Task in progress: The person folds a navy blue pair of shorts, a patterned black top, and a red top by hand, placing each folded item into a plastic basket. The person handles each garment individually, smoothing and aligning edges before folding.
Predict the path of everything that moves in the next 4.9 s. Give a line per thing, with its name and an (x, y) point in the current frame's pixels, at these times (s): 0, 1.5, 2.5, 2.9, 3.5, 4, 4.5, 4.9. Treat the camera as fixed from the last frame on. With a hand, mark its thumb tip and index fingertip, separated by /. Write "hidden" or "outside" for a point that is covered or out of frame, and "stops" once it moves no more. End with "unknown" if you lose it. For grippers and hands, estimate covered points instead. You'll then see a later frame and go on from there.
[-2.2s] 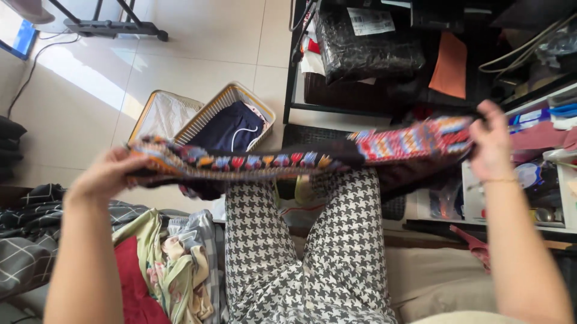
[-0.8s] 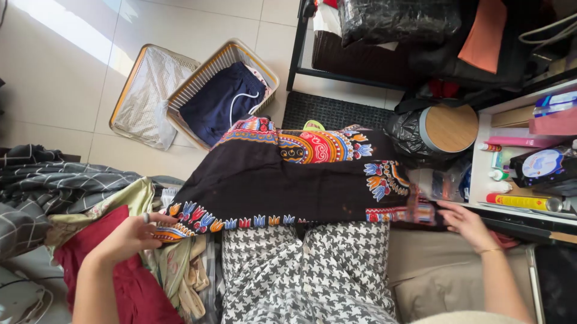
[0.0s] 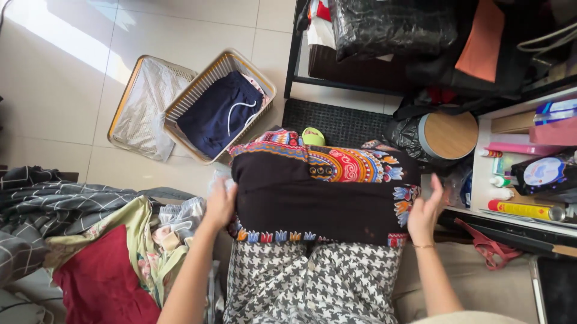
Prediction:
black top with colorful pattern: (320, 191) (318, 191) (320, 191) (321, 193) (314, 192) (316, 209) (313, 201) (304, 163)
left hand: (234, 185)/(228, 174) (250, 149)/(244, 131) (226, 216)/(225, 203) (230, 215)/(229, 200) (213, 191)/(219, 186) (246, 157)/(251, 162) (225, 129)/(224, 134) (196, 74)/(196, 63)
right hand: (416, 192)/(425, 176) (306, 132)/(304, 111) (281, 226)/(279, 213) (288, 218)/(285, 211) (332, 178)/(332, 168) (369, 146)/(352, 157) (376, 145)/(378, 141) (405, 108)/(416, 101)

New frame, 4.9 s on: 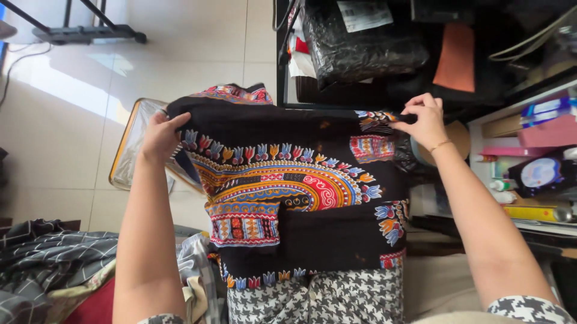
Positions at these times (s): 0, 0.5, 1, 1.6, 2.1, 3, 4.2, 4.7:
black top with colorful pattern: (302, 189) (304, 183) (309, 202) (310, 207) (315, 213) (374, 212) (315, 214) (305, 227)
left hand: (188, 115)/(187, 104) (184, 96)/(180, 87) (167, 197)/(163, 168) (197, 215)/(199, 202) (256, 279)/(235, 220) (314, 243)/(301, 199) (283, 224)/(288, 195) (243, 245)/(239, 210)
right hand: (395, 124)/(404, 116) (422, 104)/(432, 92) (460, 163)/(450, 160) (428, 216)/(420, 207) (422, 182)/(393, 178) outside (394, 155)/(386, 159) (368, 166)/(370, 168)

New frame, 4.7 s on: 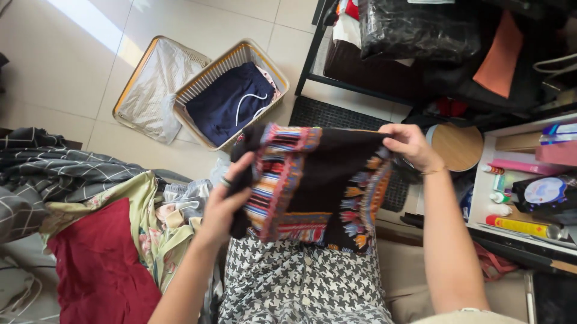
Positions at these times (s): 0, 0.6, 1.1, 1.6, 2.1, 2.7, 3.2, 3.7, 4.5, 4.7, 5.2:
black top with colorful pattern: (314, 186) (300, 182) (303, 174) (299, 179) (311, 186) (319, 182) (317, 154) (333, 158) (308, 175) (308, 181) (309, 185)
left hand: (251, 193)/(252, 157) (254, 205)/(251, 185) (357, 247)/(359, 242) (352, 265)/(360, 258) (374, 239)/(374, 232) (263, 156)/(255, 133) (330, 146)/(339, 140) (240, 164)/(253, 145) (251, 210)/(230, 171) (261, 227)/(255, 190) (294, 165)/(294, 142)
right hand: (383, 143)/(384, 146) (371, 147)/(367, 143) (389, 121)/(384, 127) (372, 148)/(370, 147) (394, 156)/(409, 140) (385, 182)/(374, 177) (362, 245)/(355, 230) (389, 183)/(358, 174) (362, 171)/(375, 143) (306, 160)/(302, 139) (343, 169)/(351, 144)

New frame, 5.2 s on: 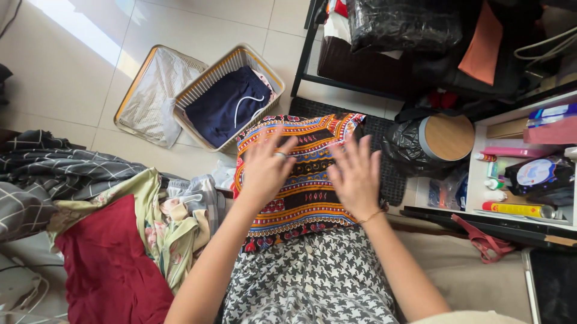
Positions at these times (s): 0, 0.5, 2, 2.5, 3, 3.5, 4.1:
black top with colorful pattern: (305, 180) (307, 182) (216, 108) (225, 101) (223, 104) (221, 109) (220, 110)
left hand: (289, 160)/(289, 138) (250, 178)/(257, 176) (209, 136)/(190, 129) (233, 126)/(213, 111) (237, 146)/(208, 123) (223, 148)/(204, 113) (232, 152)/(216, 131)
right hand: (337, 163)/(343, 139) (358, 159)/(354, 156) (242, 88)/(238, 71) (231, 123)/(219, 111) (252, 121)/(237, 100) (250, 114)/(225, 92) (258, 116)/(234, 91)

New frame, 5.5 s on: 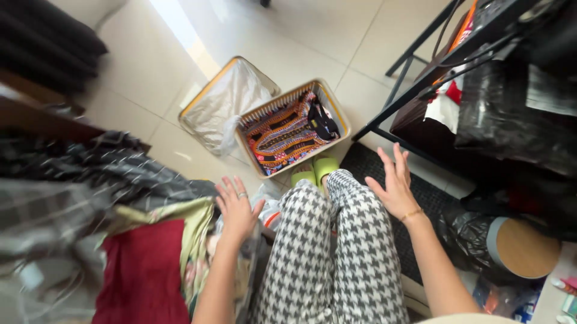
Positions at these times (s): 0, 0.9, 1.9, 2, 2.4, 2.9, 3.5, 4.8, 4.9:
red top: (144, 270) (230, 210) (539, 245) outside (454, 298) (486, 310) (452, 314) (445, 317) (440, 320)
left hand: (264, 200)/(236, 178) (262, 260)/(227, 230) (368, 257)/(380, 240) (434, 270)/(462, 258) (394, 299)/(421, 293) (421, 234)/(414, 221) (406, 258)/(401, 252) (376, 317)/(385, 318) (371, 322)/(377, 319)
right hand: (367, 181)/(379, 150) (273, 177)/(280, 147) outside outside outside outside outside outside outside

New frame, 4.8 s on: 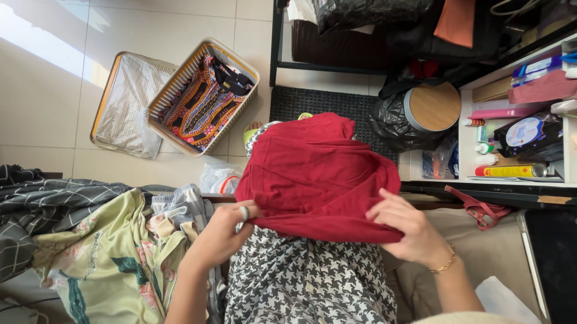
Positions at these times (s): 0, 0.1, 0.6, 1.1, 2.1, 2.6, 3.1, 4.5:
red top: (316, 180) (319, 185) (314, 200) (316, 202) (330, 178) (353, 158) (263, 58) (305, 180)
left hand: (249, 227)/(257, 222) (251, 234)/(257, 228) (266, 188)/(253, 172) (278, 186)/(282, 158) (174, 165)/(166, 146) (270, 191)/(280, 178) (94, 48)/(89, 16) (142, 231)/(154, 223)
right hand: (376, 241)/(376, 224) (377, 250)/(379, 230) (289, 177)/(297, 139) (288, 164)/(283, 140) outside/(572, 169) outside/(570, 92) outside (482, 212)/(476, 203)

